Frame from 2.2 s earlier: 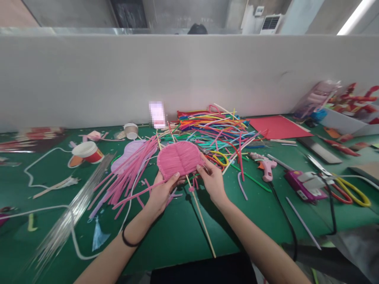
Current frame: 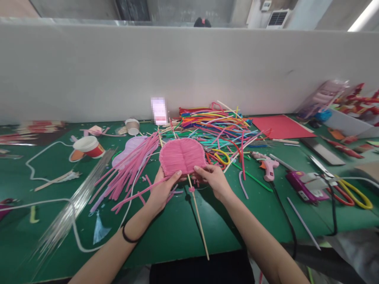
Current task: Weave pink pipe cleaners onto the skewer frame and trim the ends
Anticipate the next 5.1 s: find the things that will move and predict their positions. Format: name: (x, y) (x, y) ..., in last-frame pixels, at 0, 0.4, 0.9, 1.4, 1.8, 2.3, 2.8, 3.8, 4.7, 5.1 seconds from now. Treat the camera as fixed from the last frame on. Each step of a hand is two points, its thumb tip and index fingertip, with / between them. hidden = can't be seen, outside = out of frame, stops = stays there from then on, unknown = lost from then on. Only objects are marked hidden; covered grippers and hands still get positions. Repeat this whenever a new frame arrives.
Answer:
pink pipe-cleaner fan on a skewer frame: (182, 159) (182, 158) (179, 156) (180, 157) (180, 158) (183, 158) (190, 165) (195, 160) stops
left hand: (181, 172)/(175, 158) (181, 171)/(174, 159) (178, 170)/(172, 158) (179, 171)/(174, 158) (179, 170)/(174, 158) (180, 170)/(176, 159) (167, 163)/(174, 163) (153, 162)/(156, 157) (171, 169)/(171, 162) (171, 167)/(171, 163)
right hand: (194, 167)/(194, 172) (193, 170)/(194, 173) (201, 162)/(197, 170) (202, 163)/(200, 168) (201, 164)/(200, 168) (192, 172)/(188, 176) (197, 166)/(194, 166) (201, 164)/(199, 164) (199, 165)/(196, 166) (201, 165)/(197, 166)

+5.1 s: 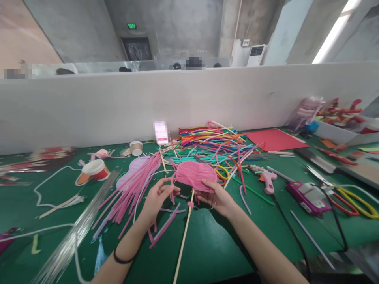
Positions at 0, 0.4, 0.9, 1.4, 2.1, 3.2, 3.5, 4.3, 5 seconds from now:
pink pipe-cleaner fan on a skewer frame: (196, 177) (196, 177) (198, 174) (199, 171) (188, 179) (184, 179) (182, 178) (191, 181) (186, 177)
left hand: (174, 185)/(174, 181) (173, 187)/(175, 188) (148, 175)/(149, 173) (156, 177)/(168, 176) (183, 192)/(183, 193) (180, 188)/(179, 184) (178, 187)/(176, 183) (183, 190)/(184, 189) (179, 187)/(178, 190)
right hand: (202, 181)/(198, 183) (204, 181)/(201, 182) (204, 180)/(201, 181) (204, 178)/(202, 176) (191, 196)/(190, 193) (192, 199)/(193, 185) (199, 190)/(196, 198) (198, 187)/(196, 184) (194, 186)/(188, 187)

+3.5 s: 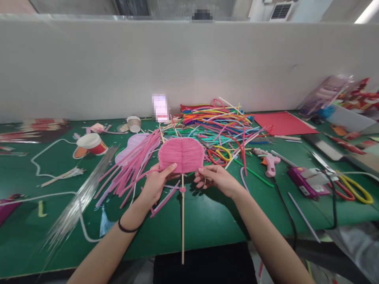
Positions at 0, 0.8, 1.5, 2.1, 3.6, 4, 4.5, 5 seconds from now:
pink pipe-cleaner fan on a skewer frame: (182, 156) (192, 160) (186, 156) (198, 149) (181, 171) (180, 171) stops
left hand: (178, 165)/(176, 162) (183, 169)/(184, 168) (179, 165)/(177, 168) (188, 180)/(185, 154) (177, 163)/(176, 157) (178, 161)/(175, 157) (175, 158)/(173, 156) (173, 158)/(172, 155)
right hand: (199, 169)/(196, 177) (198, 166)/(196, 164) (195, 165)/(188, 165) (199, 163)/(193, 164) (197, 163)/(195, 158) (196, 162)/(196, 159) (195, 156)/(195, 154) (194, 156)/(192, 155)

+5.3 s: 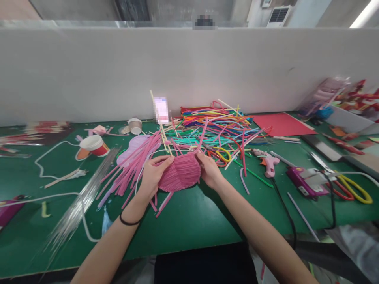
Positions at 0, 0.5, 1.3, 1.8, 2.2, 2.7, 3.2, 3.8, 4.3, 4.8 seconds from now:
pink pipe-cleaner fan on a skewer frame: (179, 172) (179, 172) (183, 169) (182, 174) (184, 173) (185, 156) (173, 154) (166, 153) stops
left hand: (174, 159)/(172, 157) (175, 159)/(173, 157) (165, 157)/(167, 157) (166, 158)/(169, 156) (170, 160)/(171, 160) (174, 167)/(177, 162) (170, 163)/(168, 154) (176, 167)/(173, 157) (181, 166)/(177, 156) (181, 166)/(174, 157)
right hand: (196, 151)/(190, 156) (193, 154)/(189, 158) (202, 151)/(197, 155) (198, 155)/(196, 161) (199, 154)/(197, 158) (205, 149)/(201, 149) (199, 153)/(197, 157) (193, 159)/(191, 162) (186, 164)/(186, 165) (183, 166)/(182, 169)

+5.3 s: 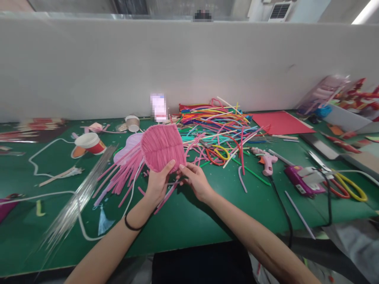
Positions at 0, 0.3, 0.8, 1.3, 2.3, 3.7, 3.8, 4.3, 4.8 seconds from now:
pink pipe-cleaner fan on a skewer frame: (163, 148) (165, 148) (162, 148) (152, 148) (148, 147) (154, 145) (155, 145) (152, 144) (162, 147)
scissors with red and yellow handles: (216, 153) (216, 153) (216, 153) (217, 154) (238, 145) (202, 165) stops
left hand: (176, 162)/(171, 156) (176, 163)/(170, 155) (172, 160)/(167, 152) (163, 154)/(162, 154) (159, 153)/(164, 154) (165, 156)/(167, 155) (165, 156)/(168, 154) (164, 155)/(166, 153) (171, 159)/(172, 156)
right hand: (182, 165)/(180, 170) (181, 167)/(180, 170) (182, 164)/(180, 165) (214, 155)/(220, 151) (218, 149)/(223, 149) (203, 170)/(204, 162) stops

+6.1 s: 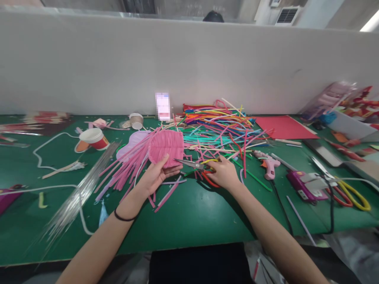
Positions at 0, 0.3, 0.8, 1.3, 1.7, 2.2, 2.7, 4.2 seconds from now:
pink pipe-cleaner fan on a skewer frame: (166, 148) (155, 143) (156, 143) (169, 149) (172, 151) (171, 149) (177, 155) (169, 160)
scissors with red and yellow handles: (200, 166) (218, 157) (217, 159) (217, 159) (217, 159) (217, 159) (217, 159) (209, 159)
left hand: (171, 156)/(173, 159) (162, 151)/(165, 151) (165, 154)/(168, 153) (180, 164)/(182, 159) (186, 168)/(186, 163) (178, 162)/(181, 159) (173, 162)/(176, 159) (163, 158)/(173, 150)
right hand: (206, 171)/(206, 166) (215, 159)/(216, 157) (203, 164)/(200, 161) (196, 166)/(194, 167) (197, 166)/(199, 170) (198, 163)/(195, 167) (198, 163)/(201, 149) (204, 163)/(204, 157)

